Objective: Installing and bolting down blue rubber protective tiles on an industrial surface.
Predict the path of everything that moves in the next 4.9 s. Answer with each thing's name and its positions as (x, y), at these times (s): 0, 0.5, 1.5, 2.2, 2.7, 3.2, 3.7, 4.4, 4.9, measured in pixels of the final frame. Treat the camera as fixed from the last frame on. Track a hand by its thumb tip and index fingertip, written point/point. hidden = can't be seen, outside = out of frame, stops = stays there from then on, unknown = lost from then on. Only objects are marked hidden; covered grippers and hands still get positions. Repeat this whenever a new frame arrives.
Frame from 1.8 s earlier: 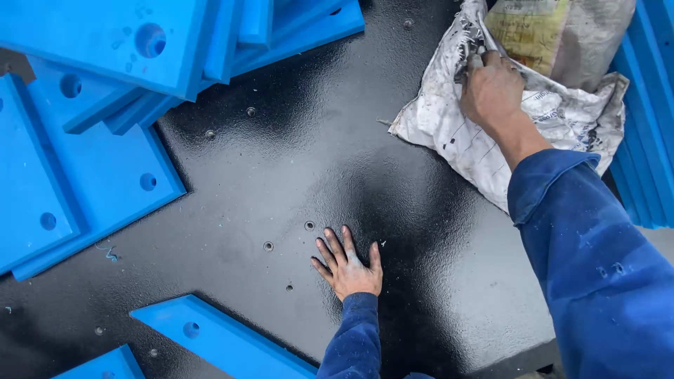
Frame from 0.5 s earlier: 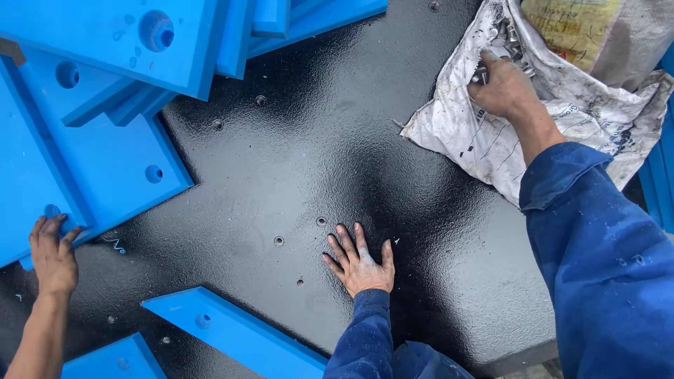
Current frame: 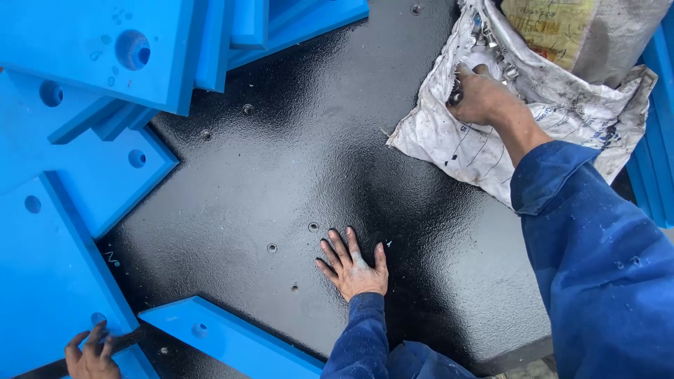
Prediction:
white woven sack: (511, 124) (520, 132) (534, 153) stops
handful of steel hex bolts: hidden (447, 141) (544, 110) (406, 271) (416, 301) (426, 312) (421, 302) (424, 292) (417, 270)
left hand: (380, 245)/(348, 228) (379, 243)/(346, 227) (389, 248)/(352, 229) (385, 259)/(403, 257) (404, 278)/(418, 279) (416, 298)/(433, 300) (407, 279)/(425, 285) (412, 268)/(428, 272) (402, 249)/(419, 247)
right hand: (452, 110)/(462, 66) (432, 171)/(432, 139) (524, 111)/(546, 92) (497, 222)/(489, 205) (466, 118)/(469, 107) (430, 136)/(432, 91) (430, 156)/(437, 133) (426, 158)/(429, 138) (467, 141)/(470, 141)

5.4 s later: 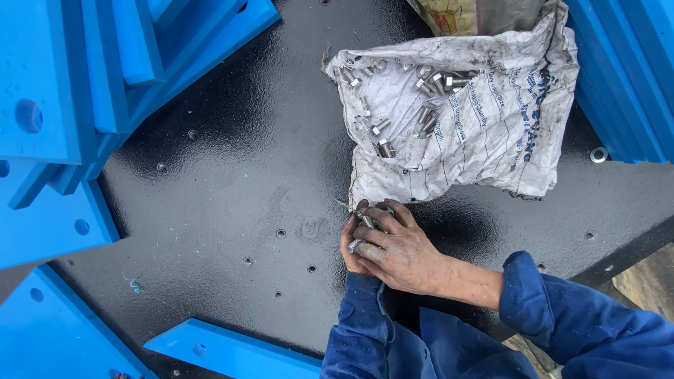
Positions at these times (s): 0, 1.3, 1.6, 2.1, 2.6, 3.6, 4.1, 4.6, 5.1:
yellow and green printed sack: (479, 16) (479, 16) (479, 16) (479, 16) (479, 16) outside outside outside outside
handful of steel hex bolts: (365, 224) (375, 235) (375, 230) (375, 215) (344, 246) stops
left hand: (348, 222)/(364, 204) (355, 219)/(373, 207) (354, 216)/(371, 203) (347, 219)/(364, 204) (325, 233)/(339, 225) (320, 235)/(335, 224) (320, 233)/(335, 223) (319, 234)/(334, 222) (319, 230)/(335, 217)
right hand: (372, 258)/(359, 239) (429, 130)/(419, 101) (414, 139)/(406, 117) (389, 272)/(361, 259) outside (418, 14)/outside (459, 20)/(466, 12) (438, 12)/(442, 8) (438, 16)/(444, 7)

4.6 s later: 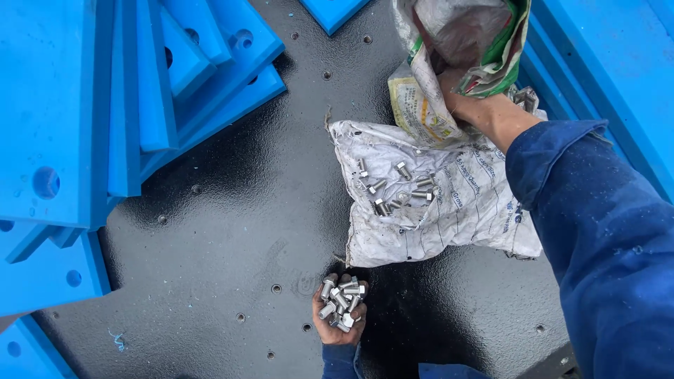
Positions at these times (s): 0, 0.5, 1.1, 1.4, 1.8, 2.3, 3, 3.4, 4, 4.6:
yellow and green printed sack: (458, 65) (450, 60) (491, 61) (514, 57) (498, 49) (487, 54) (472, 138) hidden hidden hidden
handful of steel hex bolts: (341, 302) (341, 297) (342, 298) (342, 297) (339, 300) (338, 297) (386, 377) outside outside outside
handful of steel washers: hidden hidden hidden (538, 27) (526, 44) (525, 55) (501, 342) outside outside outside
left hand: (318, 288)/(333, 275) (318, 284)/(334, 271) (319, 286)/(336, 273) (319, 285)/(336, 271) (317, 288)/(335, 272) (317, 286)/(334, 272) (363, 366)/(381, 363) outside outside outside
right hand: (430, 84)/(433, 80) (430, 87)/(435, 79) (484, 42)/(492, 35) (563, 12)/outside (547, 7)/(537, 12) (562, 18)/(548, 25) (518, 307)/(494, 335) outside outside outside

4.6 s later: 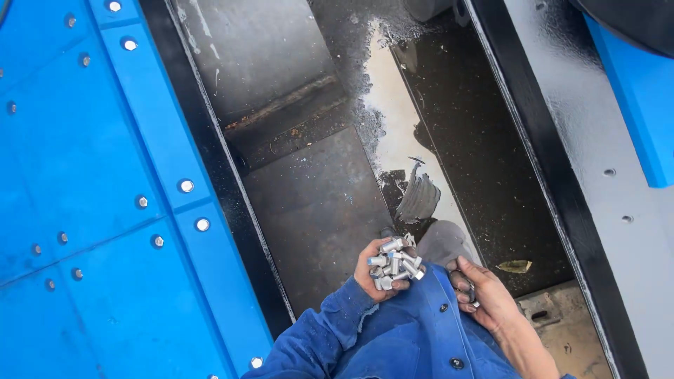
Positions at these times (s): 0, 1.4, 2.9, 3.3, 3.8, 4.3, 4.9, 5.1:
handful of steel hex bolts: (395, 263) outside outside outside outside stops
handful of steel washers: (471, 295) hidden hidden outside outside stops
left hand: (390, 239)/(408, 247) outside outside outside outside outside outside outside
right hand: (465, 259)/(455, 269) outside outside outside outside outside outside outside

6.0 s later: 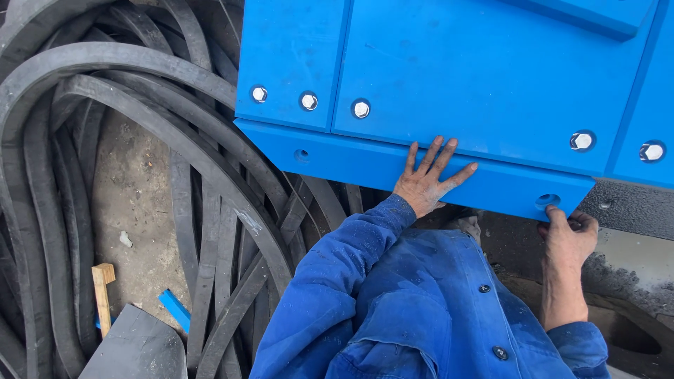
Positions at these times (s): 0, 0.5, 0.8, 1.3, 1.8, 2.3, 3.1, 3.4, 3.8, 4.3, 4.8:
narrow blue edge strip with two holes: (419, 175) (413, 176) (412, 173) (466, 182) (472, 182) (471, 169) (467, 165) (468, 167) (465, 171) (468, 177) (466, 179)
steel hex bolt: outside outside outside outside outside outside outside outside outside (578, 220) (558, 202)
steel flat washer: outside outside outside outside outside outside outside outside (669, 172) (564, 203) hidden
left hand: (446, 211)/(473, 172) (441, 182)/(481, 170) (449, 206)/(474, 158) (450, 204)/(476, 159) (449, 205)/(469, 156) (447, 206)/(461, 159) (447, 205)/(462, 161) (449, 204)/(465, 160) stops
right hand: (552, 208)/(569, 211) (556, 206)/(570, 210) (554, 206)/(570, 210) (562, 209)/(576, 212) (654, 196)/outside outside outside outside (663, 176)/outside (565, 211)/(586, 210) (555, 209)/(571, 204)

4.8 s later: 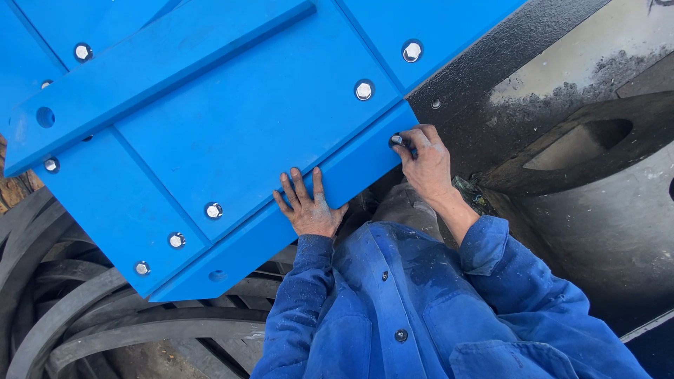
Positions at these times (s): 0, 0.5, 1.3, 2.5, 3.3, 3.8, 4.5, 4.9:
narrow blue edge strip with two holes: (300, 205) (301, 206) (301, 207) (297, 205) (298, 205) (294, 206) (343, 168) (342, 167)
left hand: (349, 206)/(317, 169) (349, 205)/(317, 169) (349, 205)/(315, 168) (348, 203)/(314, 167) (348, 203)/(313, 165) (348, 203)/(313, 166) (343, 193)/(311, 166) (343, 193)/(312, 164)

